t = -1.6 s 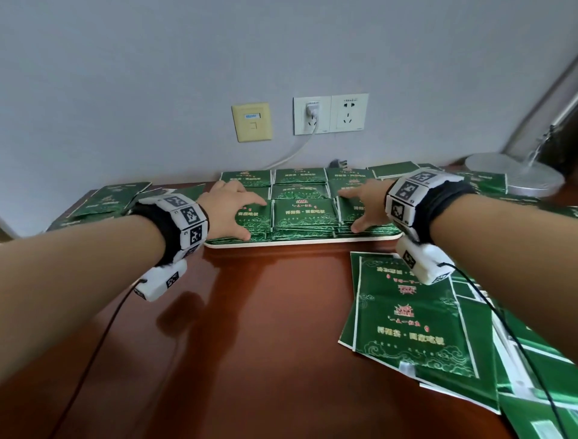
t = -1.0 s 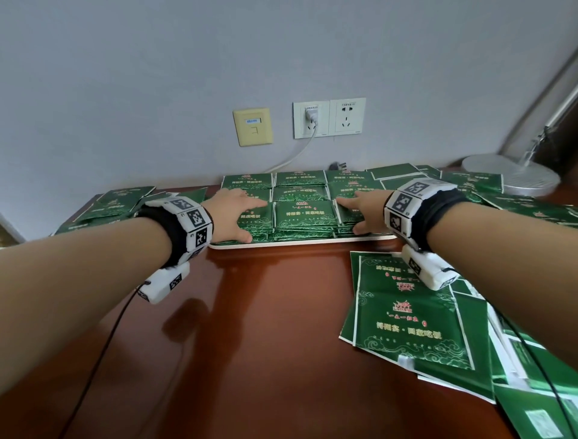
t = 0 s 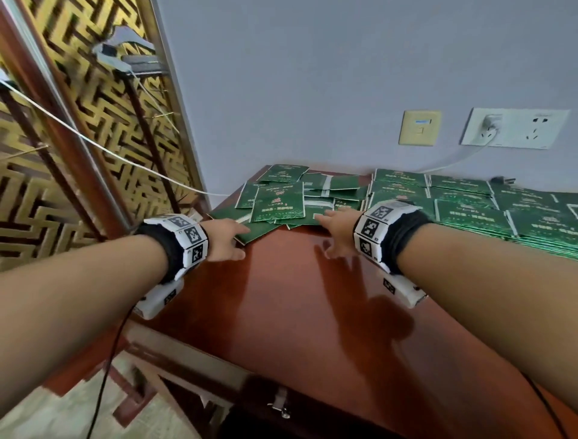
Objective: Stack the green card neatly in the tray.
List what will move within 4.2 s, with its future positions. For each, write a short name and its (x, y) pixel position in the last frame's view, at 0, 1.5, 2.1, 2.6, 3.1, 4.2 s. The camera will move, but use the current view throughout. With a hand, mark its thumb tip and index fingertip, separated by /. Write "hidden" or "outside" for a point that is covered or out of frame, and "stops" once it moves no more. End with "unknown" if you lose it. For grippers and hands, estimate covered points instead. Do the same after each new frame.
green card packet: (244, 224) (260, 267) (283, 304) (284, 300) (286, 298) (295, 287)
green card packet: (312, 214) (316, 252) (344, 291) (351, 287) (343, 287) (372, 285)
green card packet: (278, 202) (279, 219) (301, 230) stops
left hand: (247, 252)/(248, 225) (248, 299)/(271, 276) (262, 340)/(288, 318) (279, 279)/(270, 256) (292, 282)/(301, 232) (297, 317)/(297, 257)
right hand: (325, 253)/(318, 214) (321, 290)/(331, 260) (345, 307)/(369, 293) (348, 260)/(358, 255) (347, 272)/(352, 248) (370, 312)/(372, 260)

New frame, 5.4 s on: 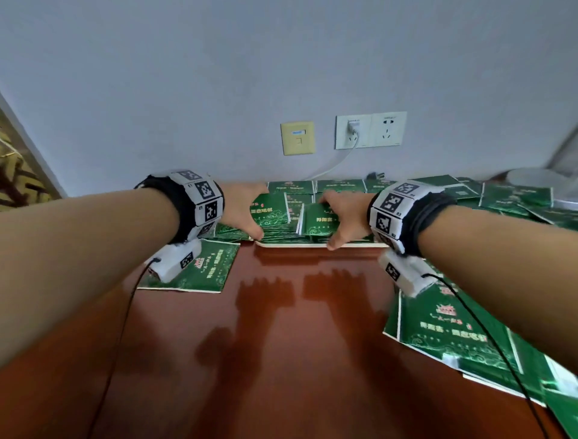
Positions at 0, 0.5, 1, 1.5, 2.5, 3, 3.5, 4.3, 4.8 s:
green card packet: (268, 210) (297, 187) (297, 196) (297, 198) (289, 196) stops
green card packet: (323, 219) (337, 181) (336, 192) (337, 195) stops
green card packet: (197, 266) (197, 266) (197, 266) (197, 266) (197, 266) (193, 272) (191, 286) (164, 298) (154, 316)
green card packet: hidden hidden hidden hidden hidden (182, 239) (208, 243) (187, 261) (194, 298)
left hand: (266, 237)/(269, 187) (296, 203)/(295, 169) (298, 197)/(308, 191) (296, 195)/(309, 196) (143, 291)/(169, 267) (123, 302)/(157, 289) (149, 279)/(164, 275) (128, 312)/(151, 295) (118, 339)/(146, 316)
right hand: (326, 252)/(324, 202) (342, 202)/(339, 170) (342, 198)/(328, 188) (360, 194)/(332, 195) (228, 262)/(207, 242) (191, 260)/(217, 231) (191, 265)/(217, 250) (172, 284)/(204, 270) (179, 337)/(230, 325)

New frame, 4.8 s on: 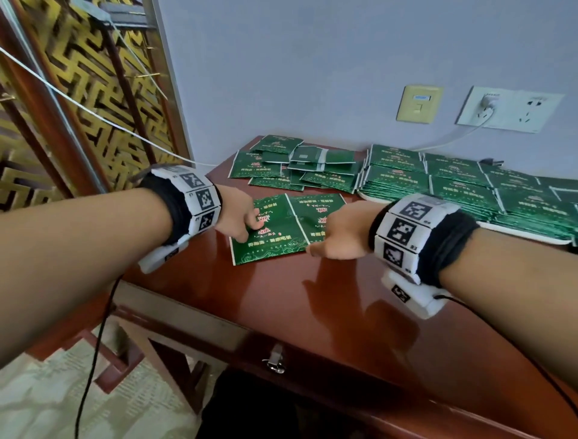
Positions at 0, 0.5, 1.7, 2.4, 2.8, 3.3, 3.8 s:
green card packet: (266, 229) (274, 239) (270, 230) (286, 231) (356, 189) (408, 139) (411, 138)
green card packet: (321, 217) (340, 233) (353, 246) (369, 230) (418, 199) (459, 152) (451, 145)
left hand: (245, 235)/(261, 226) (275, 267)/(285, 201) (279, 252)/(275, 202) (295, 257)/(299, 212) (359, 214)/(360, 171) (397, 163)/(403, 125) (404, 156)/(412, 130)
right hand: (304, 245)/(342, 251) (336, 258)/(321, 188) (341, 263)/(357, 225) (364, 261)/(370, 210) (418, 230)/(419, 179) (464, 177)/(466, 141) (451, 165)/(456, 137)

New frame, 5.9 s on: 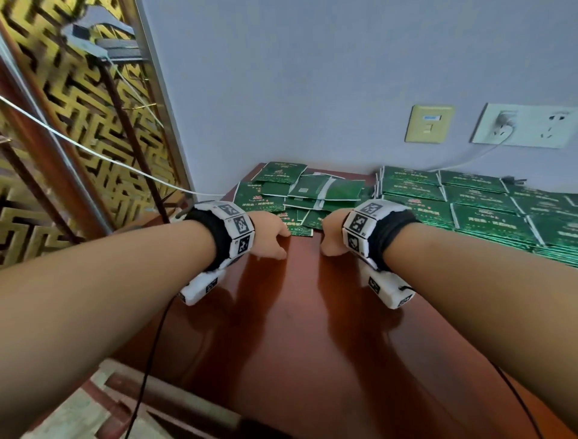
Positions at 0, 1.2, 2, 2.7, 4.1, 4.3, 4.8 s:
green card packet: (291, 224) (308, 293) (299, 272) (352, 295) outside (572, 203) (560, 209)
green card packet: (318, 219) (384, 302) (415, 272) (447, 303) outside outside (546, 174)
left hand: (288, 251)/(290, 227) (311, 330)/(324, 246) (329, 282)/(307, 257) (375, 327)/(357, 275) outside outside/(573, 183) (558, 220)/(547, 208)
right hand: (332, 245)/(334, 236) (374, 331)/(365, 245) (396, 280)/(399, 251) (427, 330)/(434, 268) outside outside (542, 198)/(541, 171)

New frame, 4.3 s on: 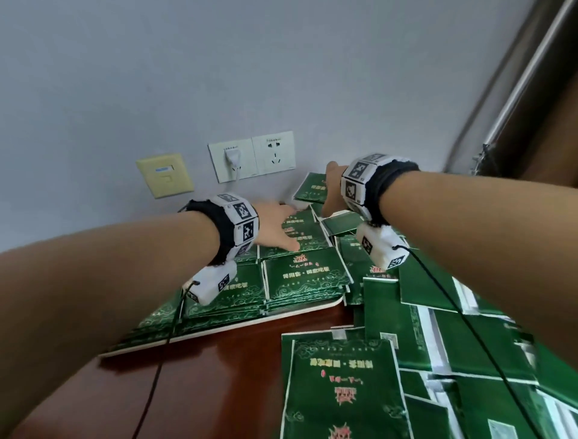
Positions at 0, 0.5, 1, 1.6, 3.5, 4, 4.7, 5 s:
green card packet: (298, 231) (291, 241) stops
green card packet: (314, 188) (275, 207) (280, 217) hidden (289, 215) stops
left hand: (301, 246)/(297, 208) (279, 262)/(281, 244) (268, 267)/(272, 244) (40, 367)/(59, 323) outside outside outside outside
right hand: (324, 216)/(337, 191) (283, 228)/(282, 196) (274, 223)/(275, 205) (143, 310)/(140, 275) outside outside/(18, 426) outside/(104, 428) outside/(105, 416)

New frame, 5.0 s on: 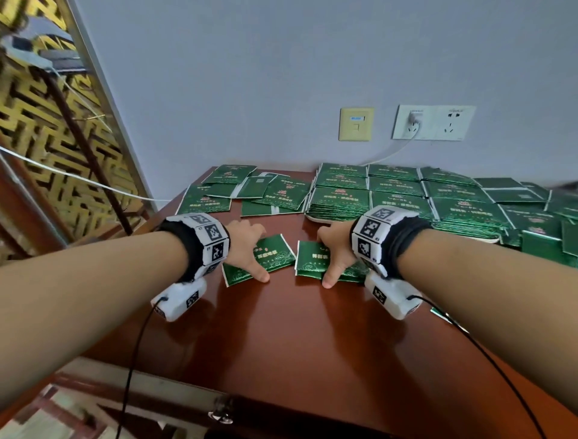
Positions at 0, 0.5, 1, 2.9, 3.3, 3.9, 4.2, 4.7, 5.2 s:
green card packet: (260, 259) (269, 252) (345, 171) (342, 178) stops
green card packet: (327, 262) (343, 242) (396, 174) (398, 182) stops
green card packet: (264, 209) (264, 209) hidden (246, 200) (235, 208) (230, 270) (252, 297) (256, 288) (258, 265)
green card packet: (284, 192) (284, 192) hidden hidden (270, 203) (268, 245) (265, 260) (266, 250) (326, 265)
left hand: (270, 281)/(261, 231) (280, 278)/(278, 232) (337, 196)/(346, 155) (253, 225)/(259, 212) (237, 246)/(248, 234) (222, 300)/(241, 280) (228, 280)/(213, 280) (249, 291)/(224, 274) (258, 254)/(255, 215)
right hand: (321, 289)/(328, 244) (341, 273)/(339, 225) (398, 207)/(399, 170) unknown

